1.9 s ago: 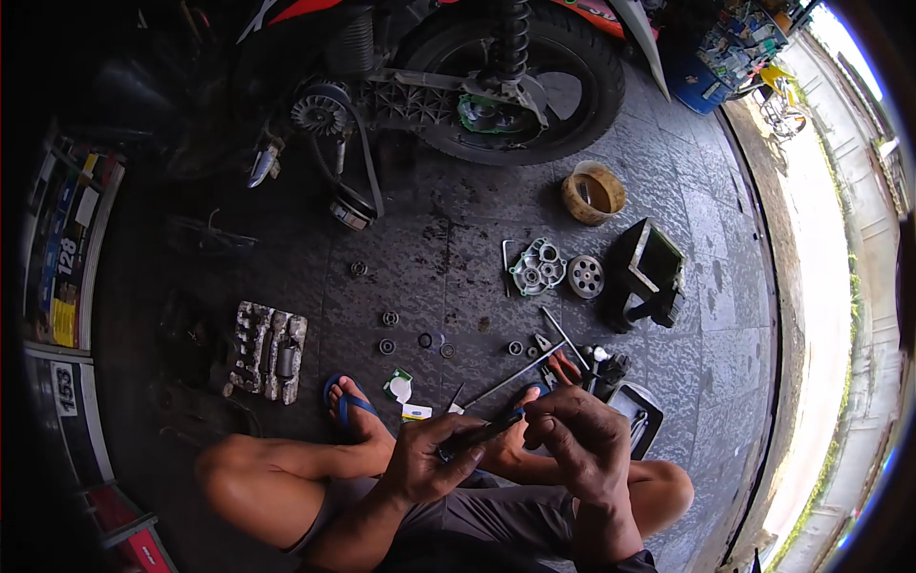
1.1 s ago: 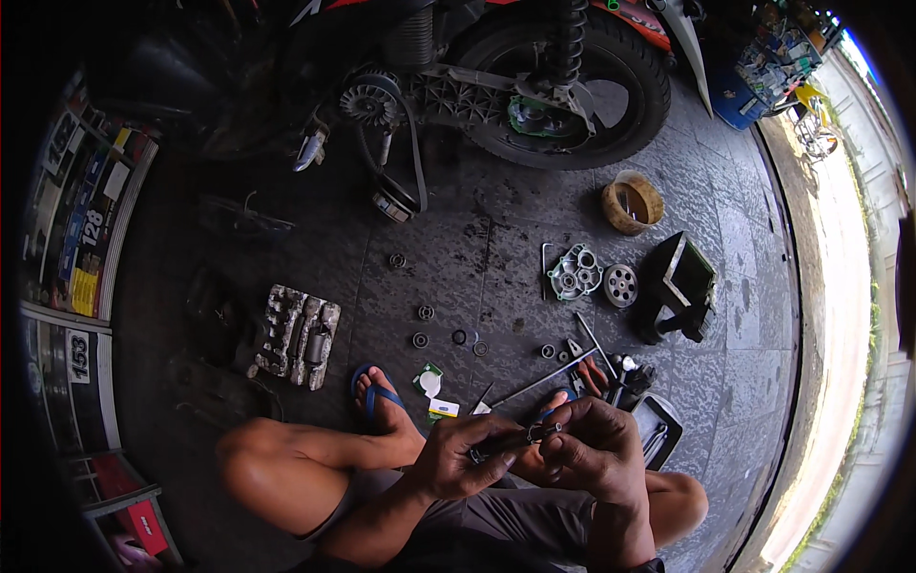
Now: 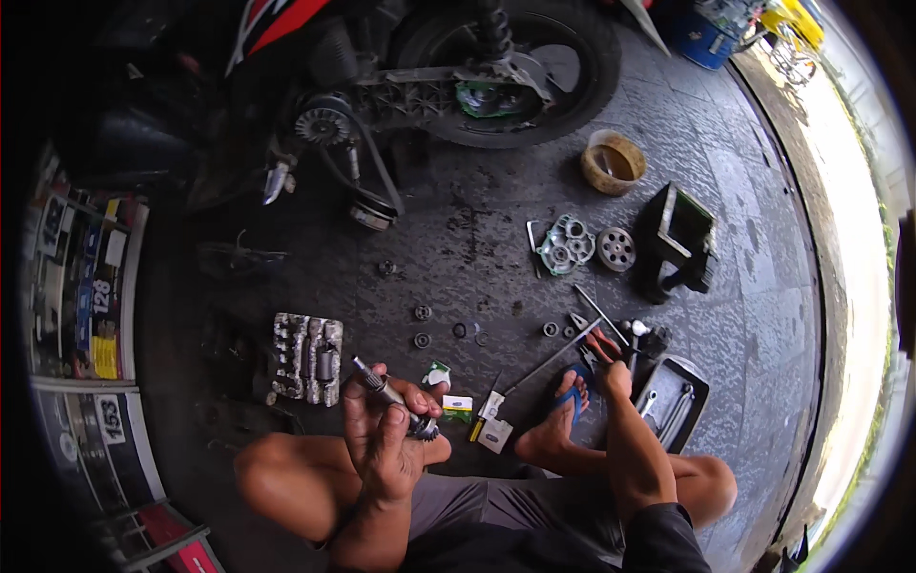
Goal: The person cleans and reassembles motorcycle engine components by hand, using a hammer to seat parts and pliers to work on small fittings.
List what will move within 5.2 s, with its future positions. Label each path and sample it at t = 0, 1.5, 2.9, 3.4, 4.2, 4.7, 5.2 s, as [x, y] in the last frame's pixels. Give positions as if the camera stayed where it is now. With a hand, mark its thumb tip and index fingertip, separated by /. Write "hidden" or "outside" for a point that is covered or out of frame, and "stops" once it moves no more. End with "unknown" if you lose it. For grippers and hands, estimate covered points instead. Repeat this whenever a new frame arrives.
steel gear shaft with bearing: [396, 400] [220, 220] [260, 167] stops
snap ring pliers with dark handles: [591, 360] [514, 296] [329, 213] [312, 222] [327, 214] stops
left hand: [401, 409]/[380, 359] [222, 215]/[209, 200] [250, 176]/[266, 154] [239, 175]/[265, 157] [249, 178]/[269, 163] stops
right hand: [601, 367]/[609, 369] [506, 305]/[508, 315] [308, 221]/[304, 247] [294, 229]/[289, 255] [327, 224]/[303, 240] [314, 221]/[293, 237] [320, 227]/[294, 240]

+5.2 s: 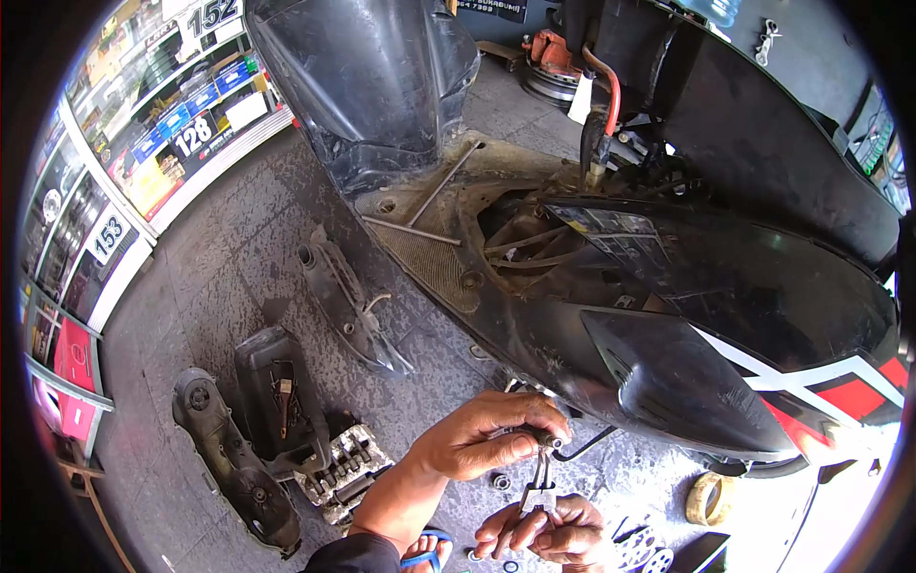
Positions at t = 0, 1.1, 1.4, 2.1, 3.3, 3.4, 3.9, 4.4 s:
steel gear shaft with bearing: [544, 440] [539, 445] [537, 446] [557, 452] [563, 438] stops
snap ring pliers with dark handles: [537, 500] [534, 502] [529, 503] [533, 511] [574, 495] [574, 494] [580, 491] [583, 489]
left hand: [532, 451]/[556, 438] [543, 496]/[556, 447] [541, 494]/[553, 447] [564, 477]/[570, 447] [553, 444]/[575, 425] stops
right hand: [548, 547]/[514, 545] [542, 528]/[506, 535] [541, 530]/[504, 531] [537, 528]/[521, 503] [552, 528]/[562, 501] [552, 527]/[563, 499] [559, 529]/[568, 499] [568, 534]/[571, 505]

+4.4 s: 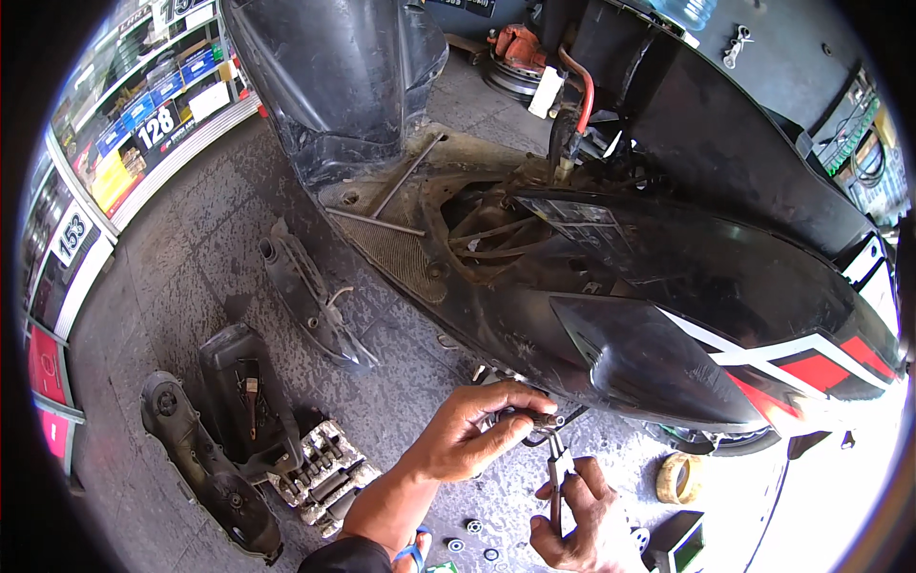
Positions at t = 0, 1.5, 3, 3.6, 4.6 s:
steel gear shaft with bearing: [532, 420] [552, 424] [523, 407] [527, 413] [529, 413]
snap ring pliers with dark handles: [560, 470] [563, 472] [544, 456] [544, 464] [551, 464]
left hand: [528, 422]/[548, 404] [543, 411]/[554, 412] [503, 407]/[529, 398] [508, 413]/[531, 401] [516, 416]/[532, 401]

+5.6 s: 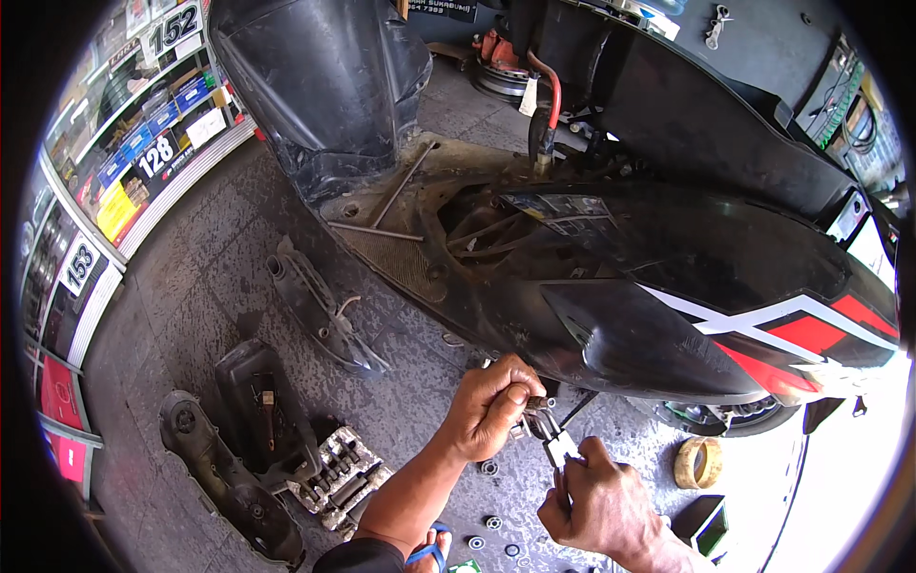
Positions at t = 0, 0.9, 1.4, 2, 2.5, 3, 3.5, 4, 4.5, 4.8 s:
steel gear shaft with bearing: [535, 404] [537, 404] [537, 405] [538, 407] [534, 403] [532, 403] [531, 404] [535, 417] [501, 391] [543, 485]
snap ring pliers with dark handles: [560, 450] [563, 450] [562, 451] [564, 450] [559, 447] [557, 445] [551, 446] [543, 448] [560, 469] [594, 537]
left hand: [522, 386]/[535, 393] [529, 385]/[537, 392] [529, 386]/[538, 393] [531, 387]/[539, 394] [522, 391]/[535, 392] [519, 397]/[534, 389] [512, 397]/[527, 394] [510, 397]/[520, 398] [495, 410]/[494, 377] [545, 516]/[530, 477]
right hand: [557, 492]/[573, 493] [559, 491]/[576, 487] [559, 490]/[576, 488] [559, 493]/[576, 494] [563, 489]/[577, 487] [556, 488]/[573, 488] [547, 492]/[565, 483] [545, 484]/[558, 481] [532, 488]/[555, 492] [558, 570]/[586, 565]

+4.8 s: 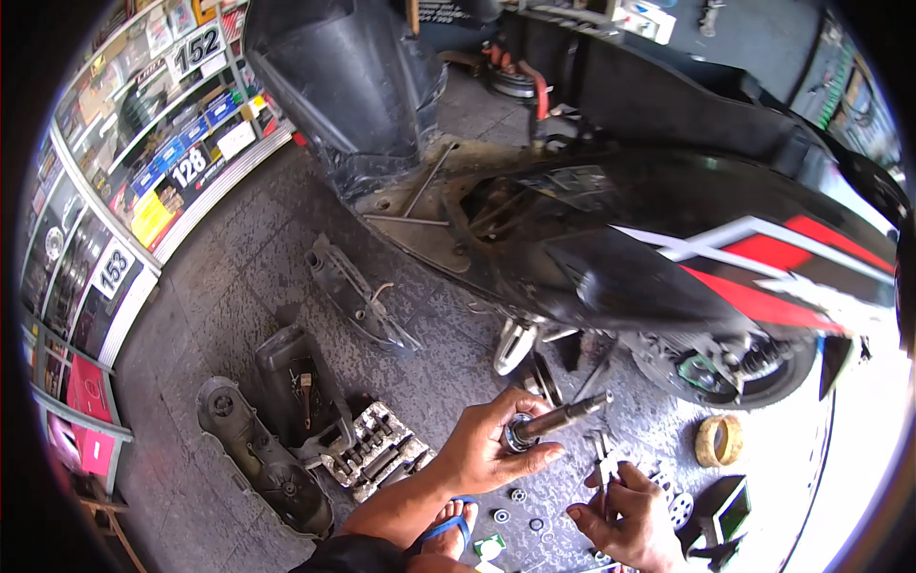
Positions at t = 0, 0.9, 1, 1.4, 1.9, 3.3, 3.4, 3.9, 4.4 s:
steel gear shaft with bearing: [555, 420] outside outside outside outside outside stops
snap ring pliers with dark handles: [604, 473] outside outside [638, 569] [577, 558] hidden hidden outside outside
left hand: [558, 450]/[543, 413] outside outside outside outside outside outside outside outside
right hand: [573, 512]/[600, 510] outside outside outside/[602, 572] [566, 552]/[575, 551] unknown

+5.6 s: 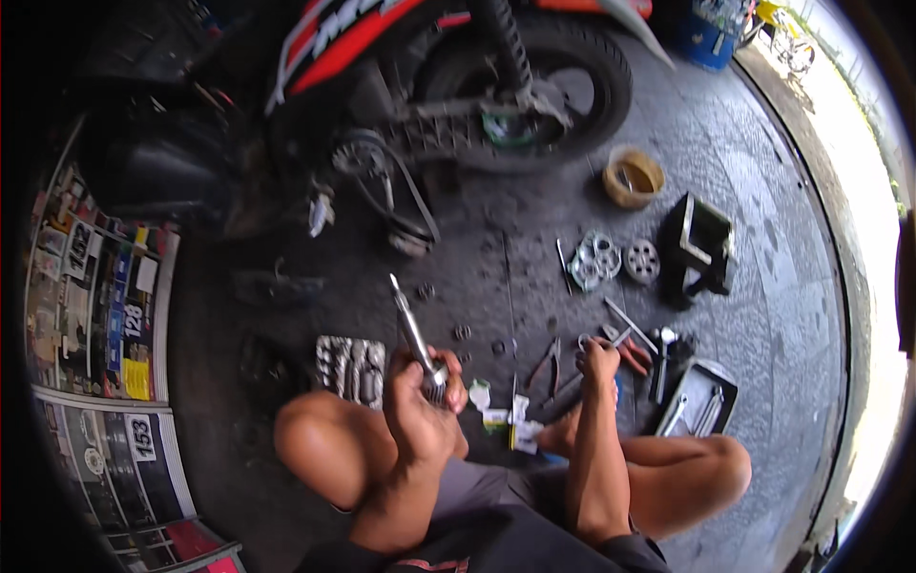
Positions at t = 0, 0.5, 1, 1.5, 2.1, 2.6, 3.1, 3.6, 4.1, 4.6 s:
steel gear shaft with bearing: [417, 341] [473, 348] [462, 342] [488, 347] [527, 372] [530, 369] [532, 366] [537, 375] [547, 359] [547, 361]
snap ring pliers with dark handles: [548, 365] [548, 365] [578, 326] [598, 353] [530, 396] [522, 394] [555, 390] [560, 390] [565, 389] [570, 373]
left hand: [410, 367]/[427, 355] [429, 387]/[476, 368] [421, 361]/[461, 368] [443, 361]/[484, 371] [474, 378]/[502, 389] [474, 378]/[499, 383] [480, 392]/[495, 379] [462, 365]/[521, 372] [487, 376]/[513, 372] [498, 379]/[511, 369]
right hand: [588, 339]/[588, 337] [554, 376]/[567, 377] [586, 329]/[585, 327] [655, 307]/[638, 283] [687, 319]/[631, 377] [662, 306]/[623, 366] [598, 326]/[589, 314] [548, 363]/[537, 356] [696, 311]/[656, 346] [639, 290]/[612, 318]

